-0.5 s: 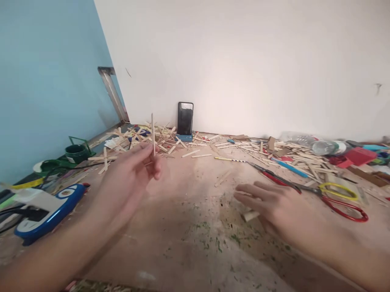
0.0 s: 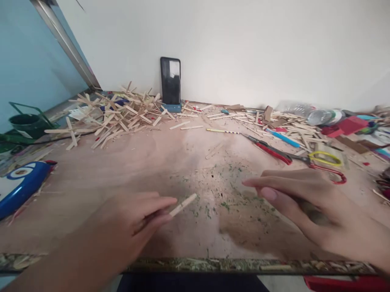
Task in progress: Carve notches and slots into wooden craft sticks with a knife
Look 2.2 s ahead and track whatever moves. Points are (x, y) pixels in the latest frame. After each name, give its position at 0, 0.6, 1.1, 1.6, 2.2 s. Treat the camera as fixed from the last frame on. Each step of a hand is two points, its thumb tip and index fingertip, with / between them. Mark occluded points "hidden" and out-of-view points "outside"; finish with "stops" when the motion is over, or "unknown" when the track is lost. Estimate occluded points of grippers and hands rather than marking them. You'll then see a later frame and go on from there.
wooden craft stick: (182, 207) (200, 222) (204, 232) (205, 235) (199, 224)
olive-handled carving knife: (292, 203) (264, 255) (262, 244) (260, 248) (265, 245)
left hand: (174, 205)/(178, 219) (184, 243)/(190, 252) (179, 232)/(189, 239) (184, 252)/(196, 246) (168, 230)/(193, 231)
right hand: (264, 188)/(243, 190) (240, 241)/(233, 234) (243, 235)/(231, 229) (235, 244)/(233, 223) (256, 240)/(245, 231)

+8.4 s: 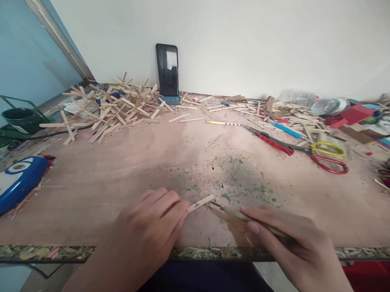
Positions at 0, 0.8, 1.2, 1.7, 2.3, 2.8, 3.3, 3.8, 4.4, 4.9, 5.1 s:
wooden craft stick: (198, 204) (197, 208) (196, 208) (196, 207) (195, 207) (196, 214) (204, 216) (196, 204) stops
olive-handled carving knife: (251, 221) (243, 225) (240, 224) (233, 224) (236, 225) (235, 224) (237, 225) (233, 223) stops
left hand: (181, 207)/(184, 216) (174, 206)/(186, 217) (169, 206)/(187, 215) (169, 209)/(181, 230) (172, 207)/(183, 222) (187, 215)/(193, 223) (169, 211)/(195, 207) (176, 209)/(193, 210) (177, 209)/(194, 208) stops
right hand: (251, 217)/(235, 215) (242, 224)/(222, 219) (243, 225)/(218, 215) (235, 221)/(215, 210) (241, 220)/(221, 214) (237, 220)/(219, 211) (241, 222)/(221, 216) (240, 219)/(220, 214) (241, 221)/(217, 211) (238, 220)/(217, 211) (235, 220)/(214, 208)

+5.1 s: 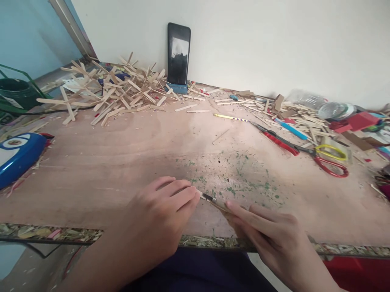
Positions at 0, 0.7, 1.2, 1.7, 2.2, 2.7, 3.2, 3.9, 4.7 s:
right hand: (240, 214)/(219, 200) (240, 223)/(224, 208) (241, 223)/(223, 207) (241, 223)/(223, 208) (241, 223)/(224, 209) (239, 222)/(221, 209) (241, 223)/(223, 208) stops

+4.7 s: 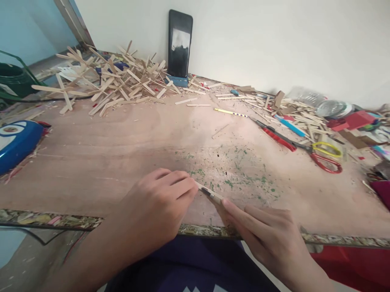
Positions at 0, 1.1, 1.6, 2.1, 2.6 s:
left hand: (187, 189)/(196, 191) (178, 199)/(195, 205) (202, 206)/(201, 176) (200, 198)/(203, 179) (199, 199)/(202, 180)

